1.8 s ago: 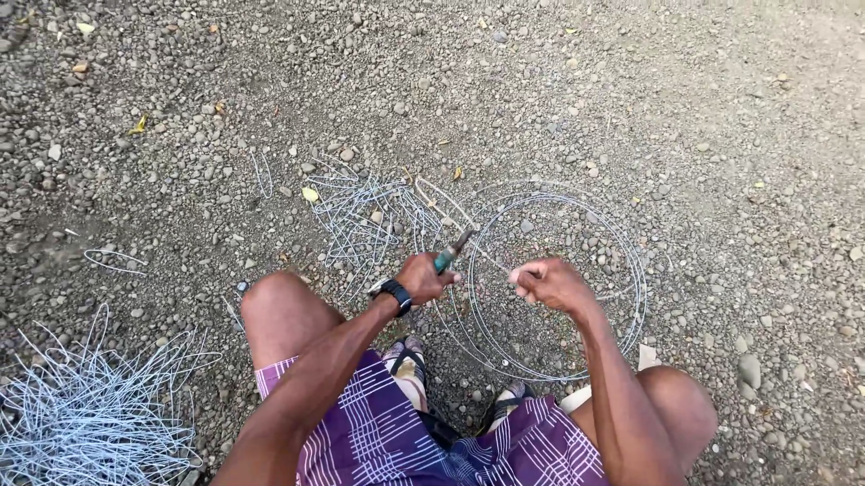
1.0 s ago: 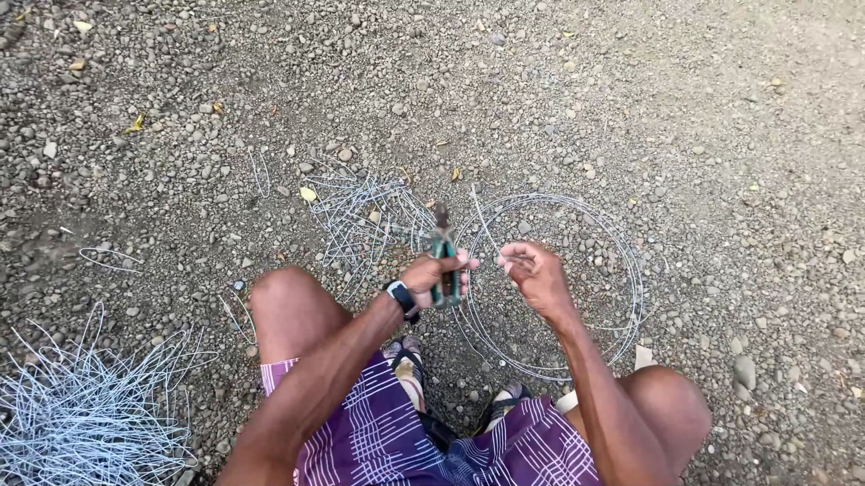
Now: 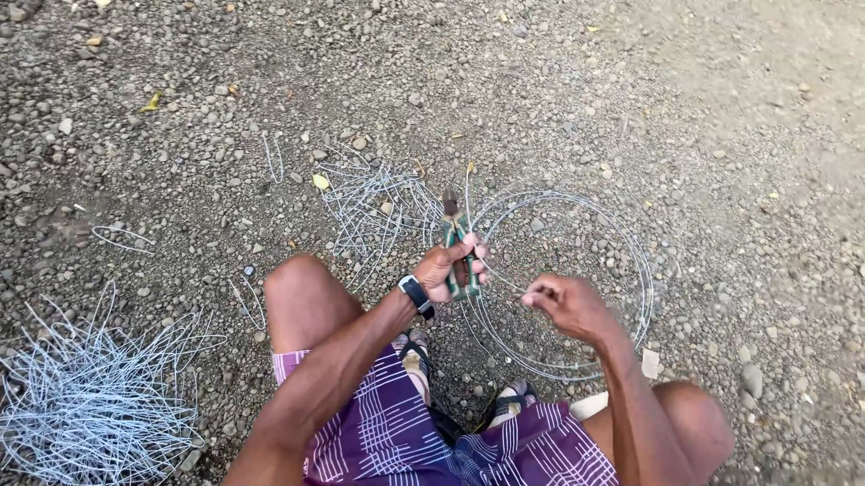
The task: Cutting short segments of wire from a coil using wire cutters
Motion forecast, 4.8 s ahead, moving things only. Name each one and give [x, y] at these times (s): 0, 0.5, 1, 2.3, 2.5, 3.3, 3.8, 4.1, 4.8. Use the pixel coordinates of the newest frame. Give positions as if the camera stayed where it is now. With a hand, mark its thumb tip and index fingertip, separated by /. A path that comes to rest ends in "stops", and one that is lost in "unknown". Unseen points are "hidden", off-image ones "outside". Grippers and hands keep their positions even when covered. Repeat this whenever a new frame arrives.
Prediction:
green-handled wire cutters: [457, 240] [493, 277] [447, 238] [446, 245] [436, 239] [459, 237] [436, 224] [437, 226] [459, 241]
left hand: [474, 239]/[475, 244] [507, 297]/[500, 298] [459, 265]/[454, 263] [459, 275]/[445, 268] [443, 267]/[430, 258] [472, 234]/[475, 238] [447, 211]/[455, 217] [443, 211]/[451, 222] [474, 245]/[471, 255]
right hand: [530, 298]/[529, 297] [550, 288]/[583, 254] [567, 260]/[567, 251] [527, 270]/[521, 262] [506, 279]/[502, 275] [498, 265]/[506, 252] [499, 271]/[500, 290] [499, 275]/[501, 293] [526, 261]/[558, 222]

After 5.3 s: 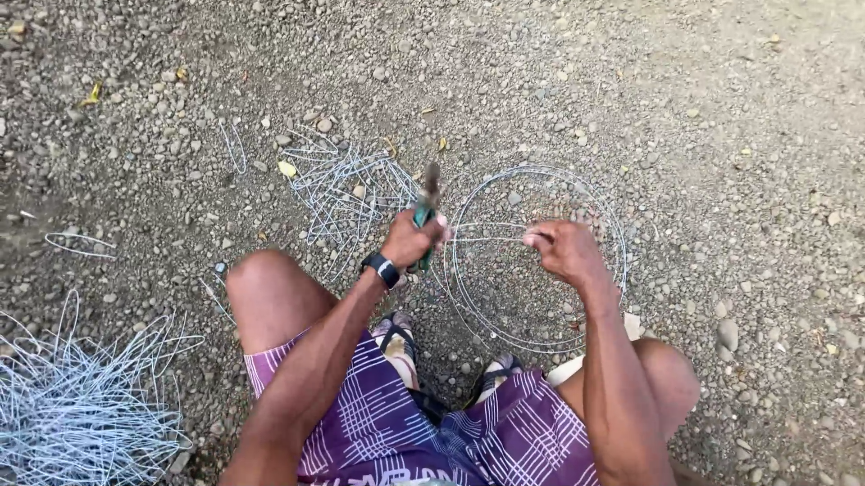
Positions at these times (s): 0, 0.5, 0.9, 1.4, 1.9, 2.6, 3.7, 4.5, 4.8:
green-handled wire cutters: [426, 211] [461, 244] [471, 249] [471, 250] [471, 254] [455, 237] [402, 200] [405, 190] [404, 187]
left hand: [444, 218]/[443, 230] [460, 268]/[457, 258] [470, 270]/[466, 260] [471, 272]/[461, 263] [479, 274]/[465, 266] [453, 256]/[447, 246] [415, 222]/[406, 214] [423, 207]/[421, 202] [425, 203]/[426, 199]
right hand: [530, 240]/[526, 241] [518, 228]/[515, 225] [508, 236]/[504, 232] [503, 240]/[500, 238] [499, 242]/[496, 243] [498, 245]/[495, 257] [586, 186]/[583, 195] outside outside

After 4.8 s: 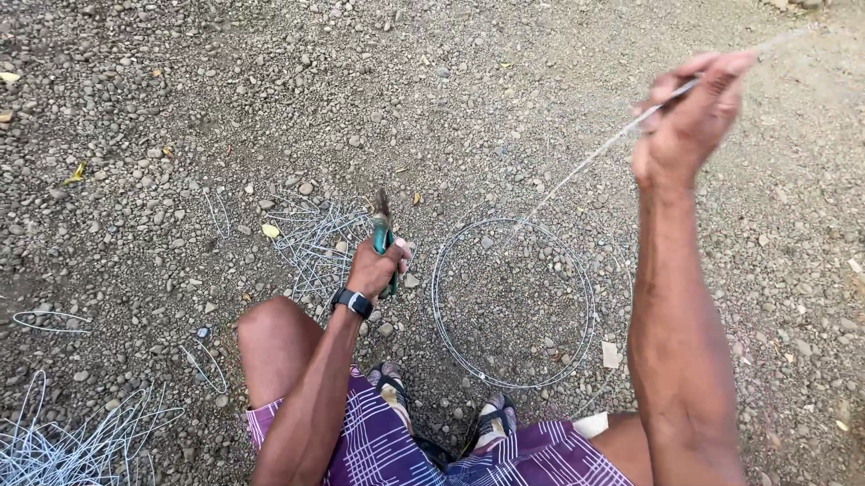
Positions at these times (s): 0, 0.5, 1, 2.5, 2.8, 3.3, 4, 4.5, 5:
green-handled wire cutters: [383, 236] [390, 238] [410, 252] [357, 244] [376, 243] [396, 248] [404, 255] [425, 268] [440, 286]
left hand: [404, 250]/[404, 246] [404, 242]/[411, 253] [435, 259]/[433, 269] [375, 237]/[381, 238] [402, 249]/[398, 244] [412, 241]/[416, 241] [421, 256]/[423, 263] [436, 285]/[436, 293] [444, 309]/[439, 309]
right hand: [736, 66]/[688, 68] [451, 204]/[442, 227] [509, 276]/[508, 275] [486, 273]/[478, 255] [486, 268]/[477, 253] [466, 282]/[456, 268] [502, 277]/[494, 275] [506, 274]/[517, 260] [492, 266]/[488, 258]

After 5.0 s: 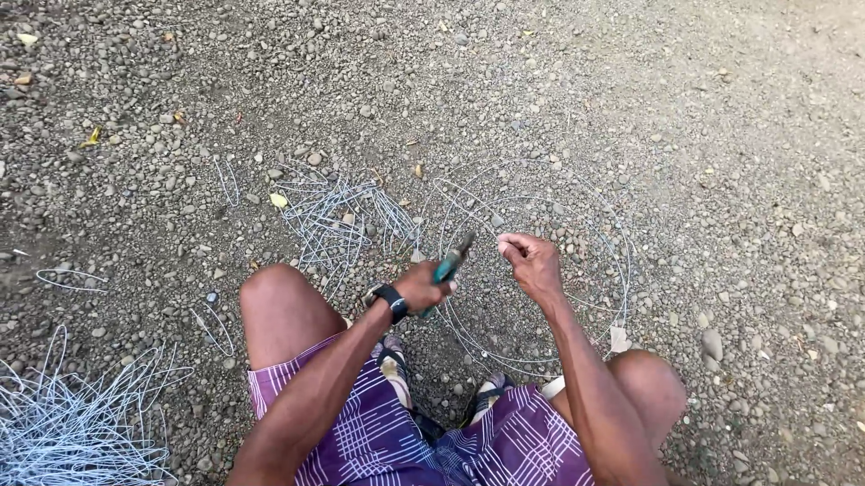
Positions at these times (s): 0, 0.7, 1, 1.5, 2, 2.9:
green-handled wire cutters: [449, 266] [457, 273] [459, 271] [456, 280] [435, 261] [421, 246]
left hand: [451, 289]/[447, 289] [459, 297]/[448, 298] [461, 297]/[449, 295] [464, 305]/[450, 309] [437, 286]/[429, 282] [438, 249]/[437, 247]
right hand: [502, 247]/[498, 239] [495, 249]/[492, 246] [487, 256]/[483, 253] [488, 272]/[479, 267] [511, 281]/[507, 278] [482, 261]/[477, 255]

